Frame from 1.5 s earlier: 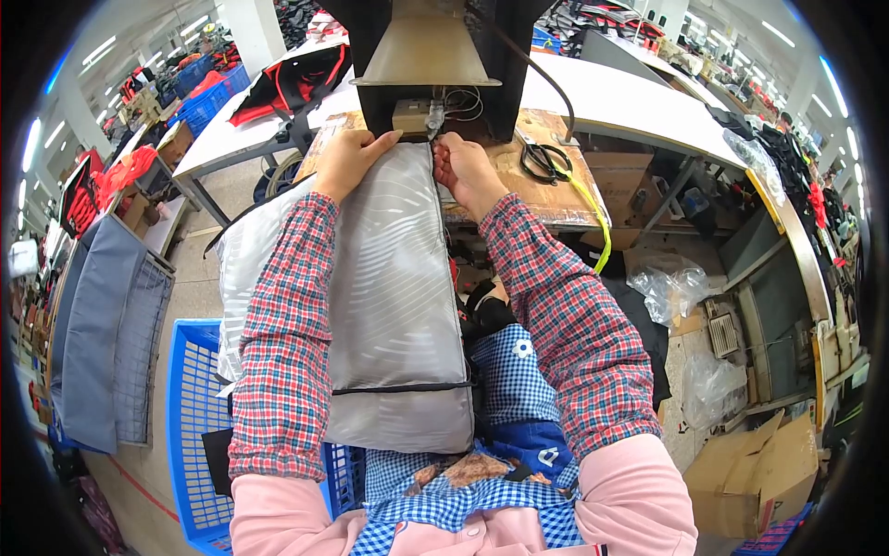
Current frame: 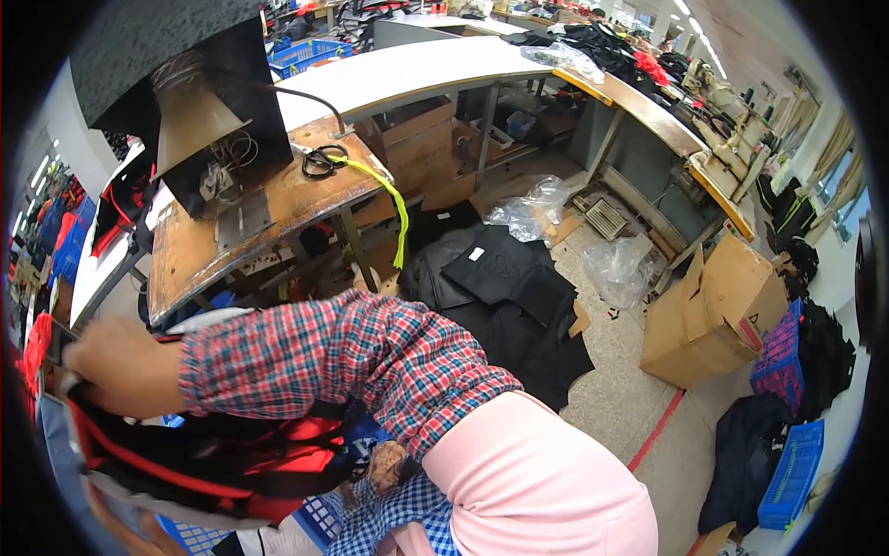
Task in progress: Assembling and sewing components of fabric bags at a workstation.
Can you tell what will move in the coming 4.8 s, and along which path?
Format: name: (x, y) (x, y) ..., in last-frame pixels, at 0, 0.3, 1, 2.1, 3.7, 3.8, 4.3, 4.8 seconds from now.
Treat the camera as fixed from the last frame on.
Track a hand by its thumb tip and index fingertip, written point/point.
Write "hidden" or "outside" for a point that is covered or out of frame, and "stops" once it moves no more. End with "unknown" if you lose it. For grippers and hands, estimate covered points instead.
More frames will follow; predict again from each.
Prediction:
grey-lined red and black fabric bag: (208, 452) (214, 437) (231, 350) (230, 326) (217, 423) (215, 415) (222, 340) (227, 330)
left hand: (124, 506)/(82, 468) (52, 374)/(52, 345) (197, 245)/(193, 267) (192, 210)/(190, 231) (144, 326)/(153, 345) (143, 316)/(152, 332) (177, 217)/(175, 235) (187, 205)/(185, 220)
right hand: (94, 391)/(93, 372) (121, 340)/(113, 314) (230, 216)/(231, 223) (229, 193)/(229, 199) (220, 346)/(213, 334) (218, 339)/(211, 327) (228, 259)/(229, 257) (236, 248)/(238, 247)

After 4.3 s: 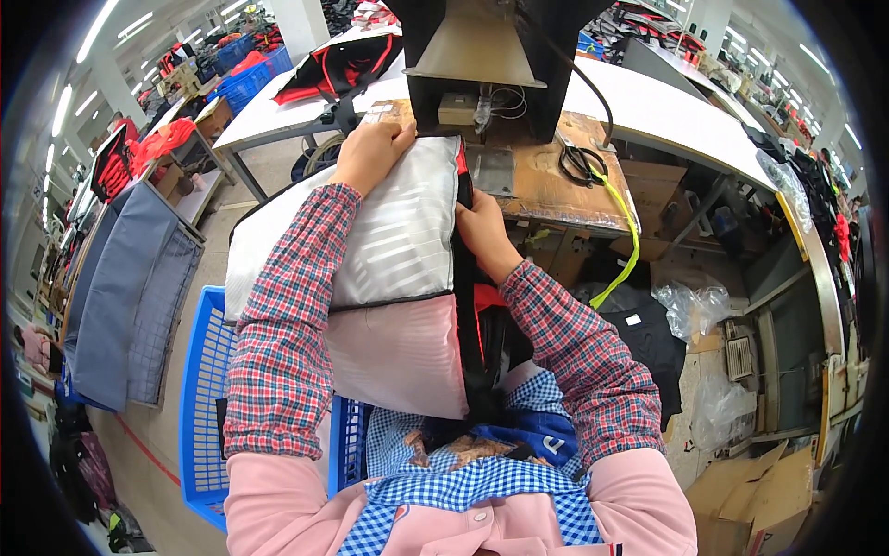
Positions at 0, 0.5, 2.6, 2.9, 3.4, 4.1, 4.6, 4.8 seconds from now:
grey-lined red and black fabric bag: (392, 271) (400, 263) (84, 388) (141, 451) (347, 370) (415, 288) (418, 274) (417, 273)
left hand: (413, 126)/(398, 141) (428, 120)/(413, 131) unknown
right hand: (446, 201)/(444, 196) (456, 193)/(456, 191) (270, 469)/(236, 467) (203, 433)/(140, 323) (401, 342)/(388, 294) (483, 148)/(481, 163) (483, 133)/(478, 141) (483, 132)/(476, 137)

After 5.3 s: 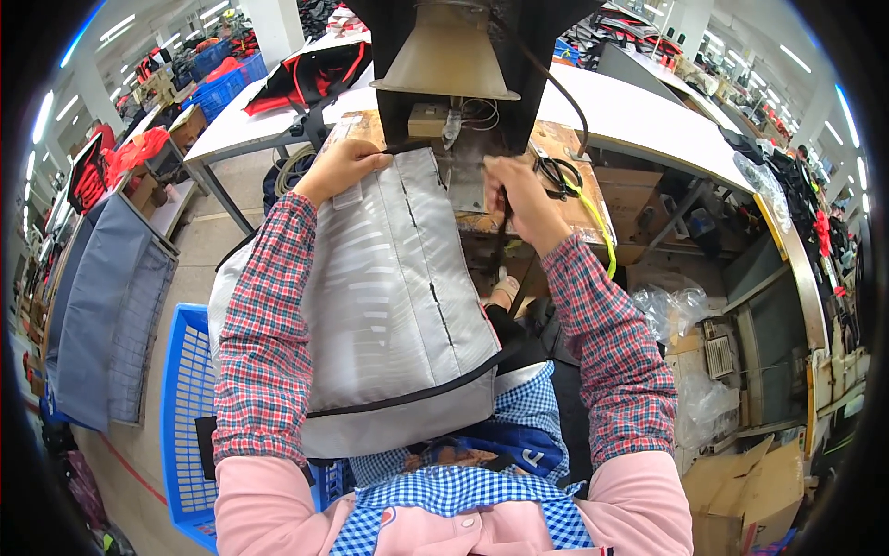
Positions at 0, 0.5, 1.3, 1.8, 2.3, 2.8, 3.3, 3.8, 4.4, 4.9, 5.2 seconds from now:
grey-lined red and black fabric bag: (382, 299) (343, 354) (237, 327) (330, 325) (349, 294) (355, 288) (360, 284) (361, 283) (360, 284) (270, 323) (240, 273)
left hand: (387, 161)/(379, 163) (335, 260)/(332, 240) (84, 319)/(81, 296) (366, 221)/(348, 213) (401, 175)/(376, 180) (404, 163)/(388, 163) (403, 158)/(387, 157) (400, 156)/(383, 159) (395, 159)/(378, 161) (200, 199)/(196, 204) (223, 119)/(226, 111)
right hand: (488, 166)/(487, 181) (376, 339)/(349, 334) (229, 327)/(229, 311) (442, 201)/(437, 203) (454, 158)/(450, 169) (459, 148)/(454, 155) (459, 146)/(453, 151) (458, 147)/(452, 151) (519, 216)/(519, 225) (357, 490)/(345, 463) (184, 406)/(186, 401)

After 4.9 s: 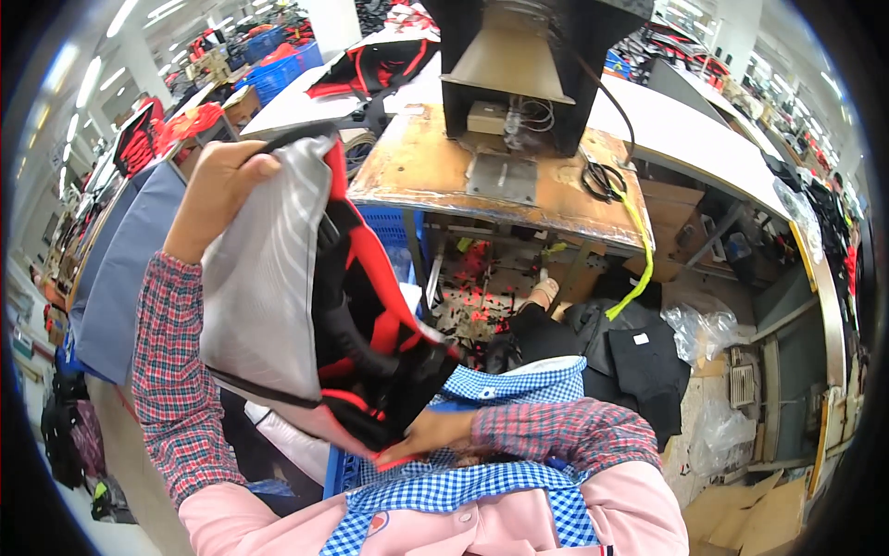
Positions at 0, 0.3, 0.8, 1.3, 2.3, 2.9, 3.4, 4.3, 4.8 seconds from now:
grey-lined red and black fabric bag: (313, 299) (288, 248) (366, 51) stops
grey-lined red and black fabric bag: (289, 438) (289, 438) (289, 438) (289, 438) (289, 438) (284, 409) (297, 397) (249, 480) outside
left hand: (280, 159)/(271, 167) (310, 92)/(309, 87) (251, 199)/(251, 200) (536, 444)/(538, 439) (539, 464)/(544, 471) (360, 392)/(357, 385) (372, 389)/(368, 396) (131, 478)/(136, 498) outside
right hand: (381, 462)/(372, 437) (220, 361)/(221, 359) (311, 189)/(309, 184) (218, 351)/(202, 341) (337, 370)/(325, 366) (358, 363)/(348, 339) (349, 367)/(346, 347) (286, 484)/(219, 438) (334, 500)/(242, 408)

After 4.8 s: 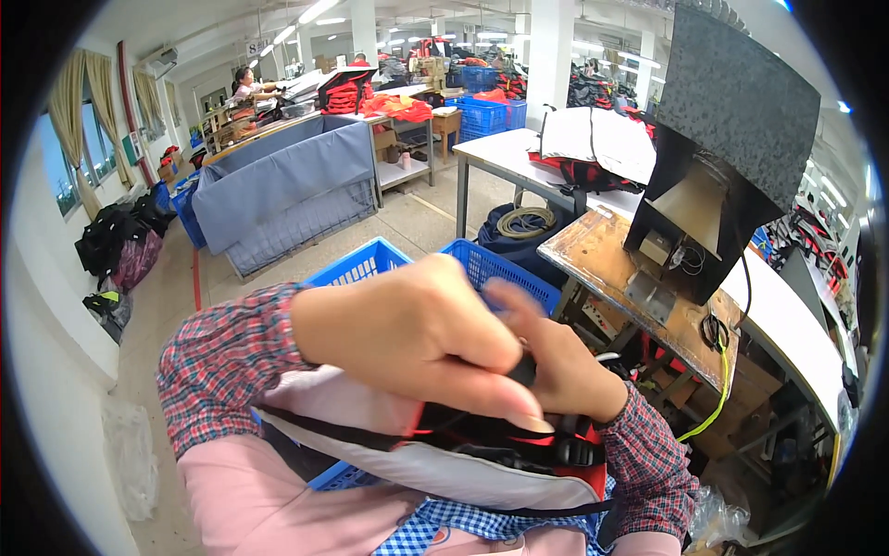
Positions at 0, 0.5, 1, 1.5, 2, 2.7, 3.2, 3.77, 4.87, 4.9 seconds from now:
grey-lined red and black fabric bag: (431, 445) (513, 381) (560, 344) (519, 380) (515, 388) (518, 392) (535, 373) (578, 350) (593, 323) (593, 323)
left hand: (506, 421)/(435, 369) (523, 363)/(536, 320) (609, 277)/(598, 272) (583, 334)/(574, 329) (571, 338)/(573, 325) (457, 408)/(457, 383) (567, 259)/(543, 260) (604, 271)/(589, 271) (624, 253)/(609, 254) (625, 253)/(610, 254)
right hand: (492, 406)/(499, 302) (569, 344)/(561, 332) (586, 365)/(583, 352) (563, 388)/(560, 383) (566, 389)/(563, 381) (562, 376)/(561, 367) (555, 345)/(549, 330) (650, 308)/(647, 310) (670, 275)/(667, 281) (670, 274)/(667, 280)

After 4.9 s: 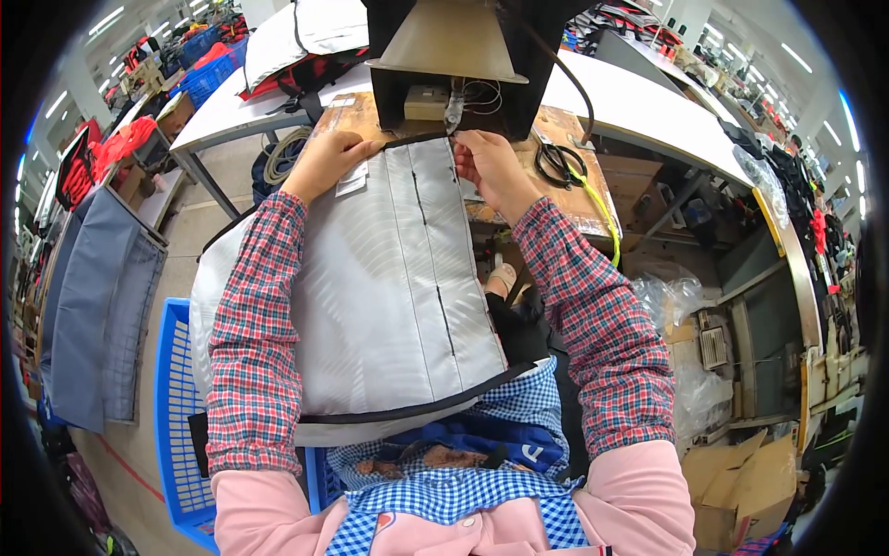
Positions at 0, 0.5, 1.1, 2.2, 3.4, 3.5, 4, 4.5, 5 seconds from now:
grey-lined red and black fabric bag: (378, 285) (377, 289) (351, 307) (220, 442) (347, 309) (351, 306) (361, 281) (367, 283) (368, 279)
right hand: (457, 135)/(457, 145) (455, 135)/(456, 144) (467, 234)/(456, 202) (247, 335)/(215, 338) (449, 156)/(453, 177) (450, 153)/(455, 175) (460, 136)/(461, 148) (461, 133)/(461, 141) (465, 125)/(463, 135)

